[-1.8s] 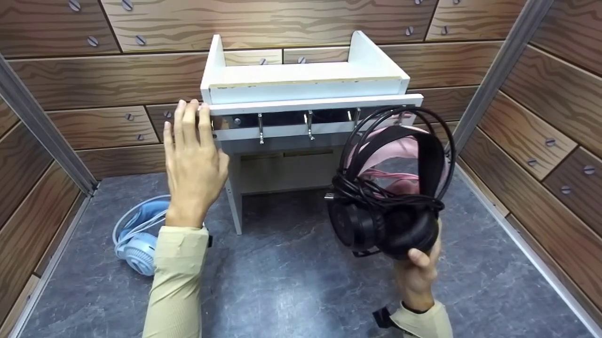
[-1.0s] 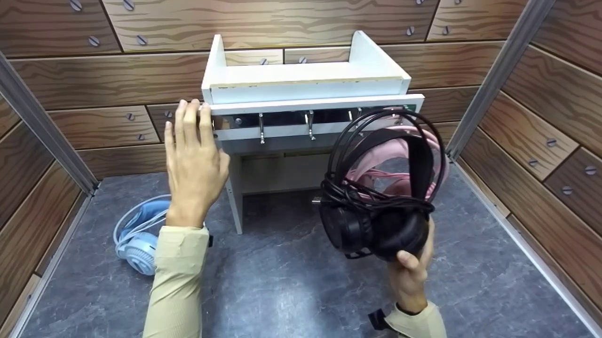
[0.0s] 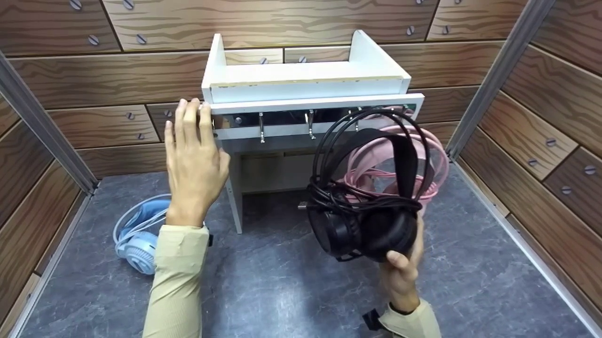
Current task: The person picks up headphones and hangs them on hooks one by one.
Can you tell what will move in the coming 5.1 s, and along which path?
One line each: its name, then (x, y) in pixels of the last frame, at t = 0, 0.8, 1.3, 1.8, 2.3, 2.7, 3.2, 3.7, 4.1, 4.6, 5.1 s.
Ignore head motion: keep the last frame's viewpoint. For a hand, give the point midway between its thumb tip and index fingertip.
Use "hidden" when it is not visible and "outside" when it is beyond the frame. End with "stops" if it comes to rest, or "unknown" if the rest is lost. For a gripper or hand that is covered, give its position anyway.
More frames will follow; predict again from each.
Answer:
black headphones: (368, 190) (361, 192) (353, 194) (347, 197) (341, 199) (339, 200) (334, 202) (330, 204) (327, 205) stops
right hand: (404, 230) (395, 231) (389, 234) (385, 235) (382, 237) (379, 237) (376, 239) (373, 240) (370, 239) (370, 239) (365, 239)

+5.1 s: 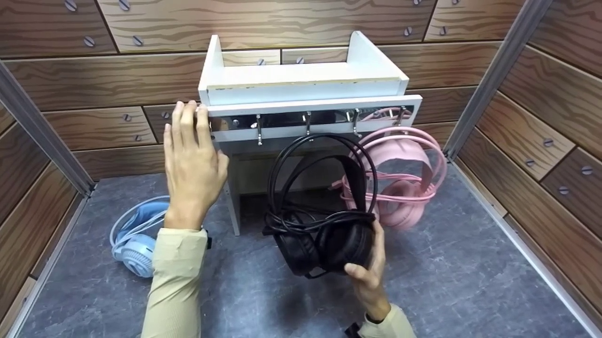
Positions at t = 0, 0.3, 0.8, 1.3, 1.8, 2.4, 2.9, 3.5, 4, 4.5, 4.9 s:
black headphones: (322, 207) (320, 206) (316, 200) (312, 194) (308, 190) (306, 183) stops
right hand: (364, 241) (360, 241) (351, 235) (344, 229) (340, 223) (343, 220) (350, 221) (372, 214) (389, 202) (399, 188) (407, 176)

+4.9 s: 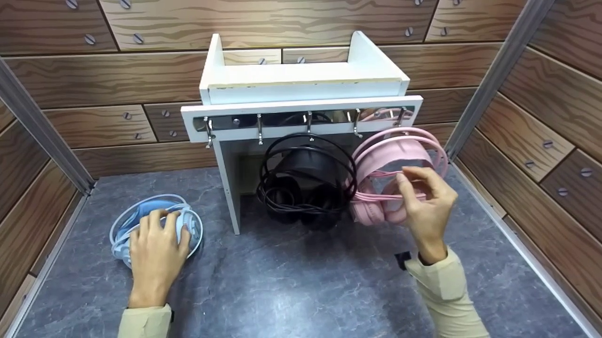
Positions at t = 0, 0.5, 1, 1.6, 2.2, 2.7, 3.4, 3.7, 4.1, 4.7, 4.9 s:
left hand: (194, 222) (187, 228) (183, 232) (183, 234) (182, 235) (179, 237) (170, 237) (167, 237) (158, 236) (150, 233) (148, 233)
right hand: (407, 177) (416, 163) (422, 139) (401, 122) unknown

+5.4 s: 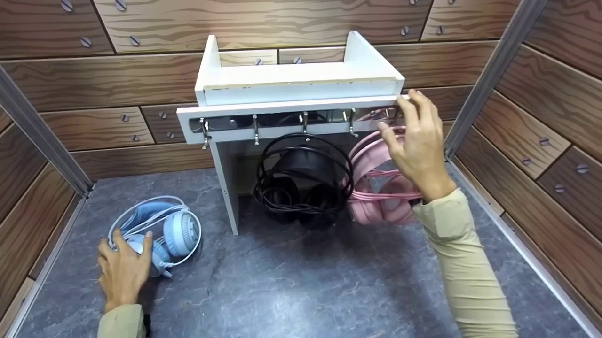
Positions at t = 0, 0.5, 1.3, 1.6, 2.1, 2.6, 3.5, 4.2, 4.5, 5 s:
light blue headphones: (155, 234) (155, 234) (155, 234) (155, 234) (155, 235) (155, 235) (149, 228) (143, 219) (142, 218) (142, 215)
left hand: (145, 233) (145, 232) (144, 236) (143, 237) (143, 238) (147, 238) (139, 235) (132, 232) stops

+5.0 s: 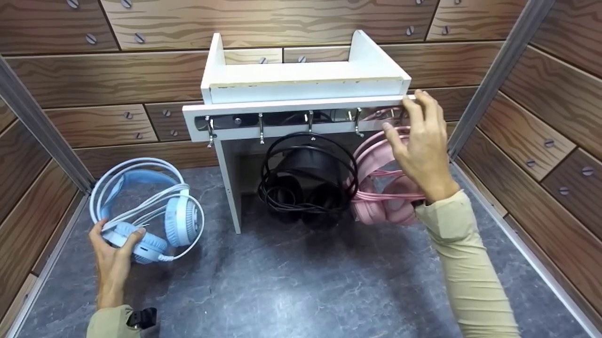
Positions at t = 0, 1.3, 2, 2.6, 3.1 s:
light blue headphones: (146, 212) (143, 206) (141, 205) (141, 203) (139, 201)

